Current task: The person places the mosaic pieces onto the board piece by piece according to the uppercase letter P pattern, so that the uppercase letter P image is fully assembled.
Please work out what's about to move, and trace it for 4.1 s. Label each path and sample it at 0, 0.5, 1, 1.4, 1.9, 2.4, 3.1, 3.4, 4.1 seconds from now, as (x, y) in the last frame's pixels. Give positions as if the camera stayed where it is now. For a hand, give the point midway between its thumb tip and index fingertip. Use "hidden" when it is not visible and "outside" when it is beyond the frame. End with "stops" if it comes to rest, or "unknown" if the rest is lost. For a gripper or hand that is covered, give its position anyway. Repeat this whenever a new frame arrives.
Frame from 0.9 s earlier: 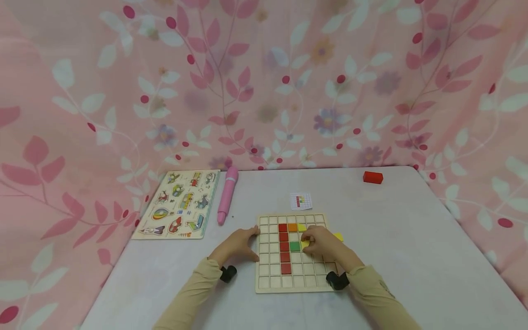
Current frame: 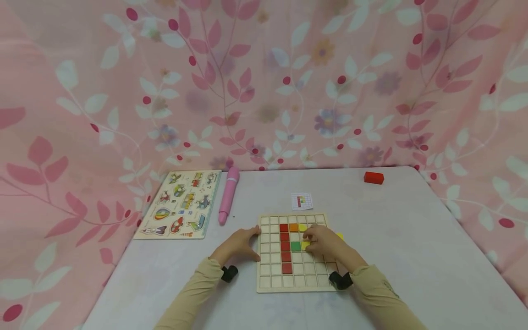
yellow mosaic tile: (340, 237) (340, 237) (336, 236) (335, 236) (337, 238) (333, 234) (314, 230) (309, 232) (304, 234)
right hand: (303, 246) (328, 237) (334, 237) (334, 239) (336, 241) (328, 238) (310, 232) (304, 235) (300, 238)

